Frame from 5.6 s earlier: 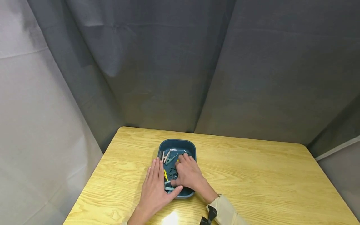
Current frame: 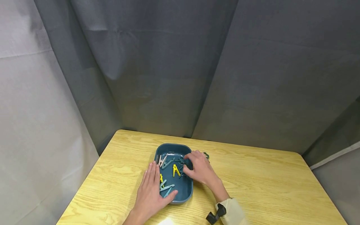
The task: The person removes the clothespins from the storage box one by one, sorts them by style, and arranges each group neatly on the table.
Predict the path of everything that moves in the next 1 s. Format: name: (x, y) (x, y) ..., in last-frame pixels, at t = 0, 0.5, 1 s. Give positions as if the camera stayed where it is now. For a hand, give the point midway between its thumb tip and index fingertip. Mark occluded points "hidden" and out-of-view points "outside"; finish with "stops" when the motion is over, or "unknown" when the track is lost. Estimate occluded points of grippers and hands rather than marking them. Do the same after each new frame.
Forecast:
yellow clothespin: (176, 170) (175, 170) (166, 174)
right hand: (190, 161) (184, 169) (182, 168)

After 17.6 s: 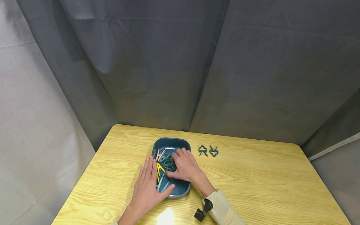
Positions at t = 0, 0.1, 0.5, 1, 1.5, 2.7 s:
dark green plant clip: (169, 164) (169, 164) (169, 165) (169, 164) (169, 162) (187, 147)
right hand: (175, 165) (175, 165) (175, 165) (175, 165) (175, 163) (192, 149)

